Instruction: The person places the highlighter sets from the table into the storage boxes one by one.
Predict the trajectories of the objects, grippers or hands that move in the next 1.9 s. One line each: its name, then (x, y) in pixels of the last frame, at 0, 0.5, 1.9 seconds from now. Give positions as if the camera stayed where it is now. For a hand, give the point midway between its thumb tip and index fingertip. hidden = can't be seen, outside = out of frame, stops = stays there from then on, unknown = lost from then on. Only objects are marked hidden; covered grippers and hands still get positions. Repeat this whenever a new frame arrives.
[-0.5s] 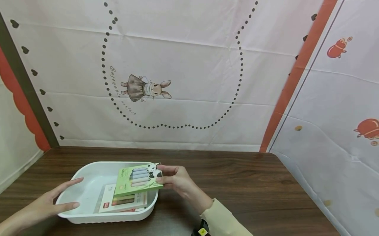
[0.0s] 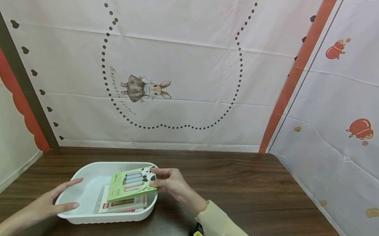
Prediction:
green panda highlighter pack: (132, 184) (128, 187) (125, 192)
right hand: (147, 178) (143, 180) (141, 188)

